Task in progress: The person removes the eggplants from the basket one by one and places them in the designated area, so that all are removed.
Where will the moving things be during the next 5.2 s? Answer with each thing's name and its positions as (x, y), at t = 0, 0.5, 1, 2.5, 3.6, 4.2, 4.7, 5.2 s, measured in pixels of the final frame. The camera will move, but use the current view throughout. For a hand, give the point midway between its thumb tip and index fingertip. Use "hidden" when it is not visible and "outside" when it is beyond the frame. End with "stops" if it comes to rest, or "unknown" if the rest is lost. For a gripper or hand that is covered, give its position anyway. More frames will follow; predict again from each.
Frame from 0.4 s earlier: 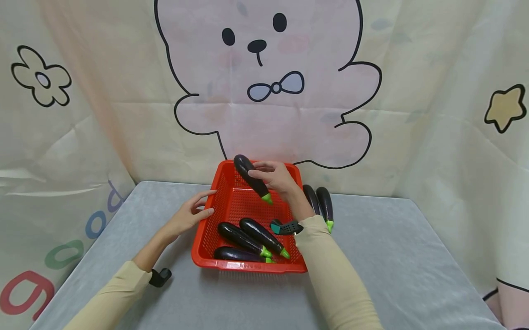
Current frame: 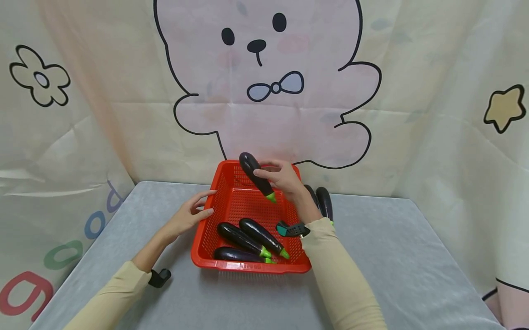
dark purple eggplant with green stem: (257, 176) (266, 177) (278, 177) (330, 181) (349, 203) (353, 209) (348, 209) (344, 208)
right hand: (259, 169) (269, 170) (281, 170) (331, 174) (353, 195) (357, 201) (352, 200) (348, 199)

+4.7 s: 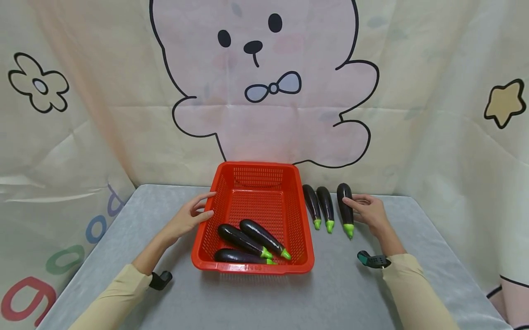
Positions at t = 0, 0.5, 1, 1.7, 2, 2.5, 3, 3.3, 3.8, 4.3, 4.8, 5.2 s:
right hand: (352, 199) (349, 198) (352, 200) (357, 197) (350, 192) (333, 185) (319, 181) (306, 176) (275, 173) (258, 178) (247, 190) (244, 198)

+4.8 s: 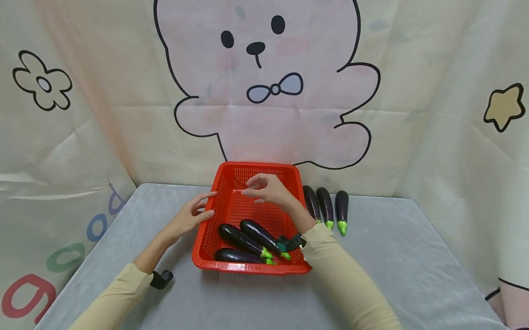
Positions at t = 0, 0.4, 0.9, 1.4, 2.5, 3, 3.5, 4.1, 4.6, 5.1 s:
dark purple eggplant with green stem: (264, 238) (264, 238) (264, 238) (264, 238) (264, 238) (264, 238) (263, 237) (262, 237) (260, 234) (257, 226)
right hand: (248, 190) (244, 198) (242, 197) (239, 188) (242, 207) (244, 211) (243, 218) (245, 226) (245, 218) (248, 205)

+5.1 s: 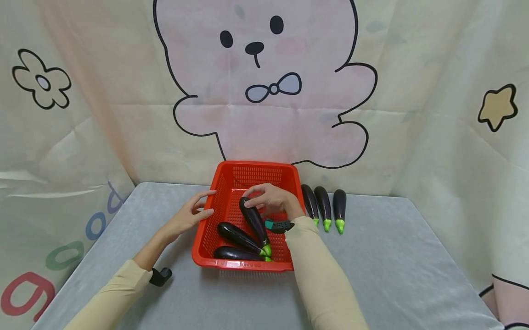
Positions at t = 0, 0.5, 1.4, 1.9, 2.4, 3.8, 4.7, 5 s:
dark purple eggplant with green stem: (255, 225) (252, 217) (256, 203) (262, 197) (267, 193) (295, 185) (327, 183) (339, 187)
right hand: (247, 203) (249, 195) (260, 183) (269, 181) (275, 178) (306, 168) (342, 168) (352, 171)

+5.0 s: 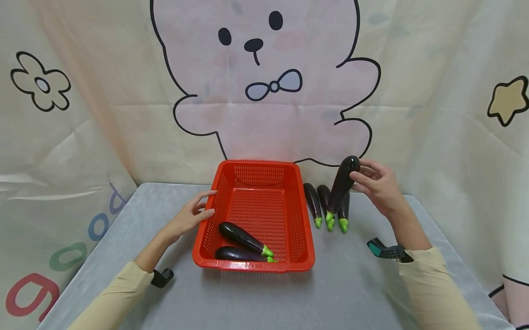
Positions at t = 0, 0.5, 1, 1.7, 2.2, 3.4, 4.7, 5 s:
dark purple eggplant with green stem: (341, 186) (341, 196) (355, 204) (363, 212) (361, 209) (360, 207) (352, 207) (352, 207)
right hand: (355, 169) (365, 181) (375, 188) (376, 194) (374, 192) (371, 191) (376, 191) (370, 189)

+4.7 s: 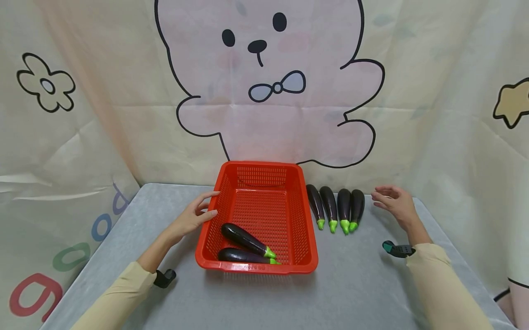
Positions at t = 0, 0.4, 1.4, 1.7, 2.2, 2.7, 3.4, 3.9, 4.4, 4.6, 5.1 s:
right hand: (379, 193) (374, 190) (346, 185) (335, 185) (314, 178) (290, 179) (258, 184) (245, 192) (234, 204) stops

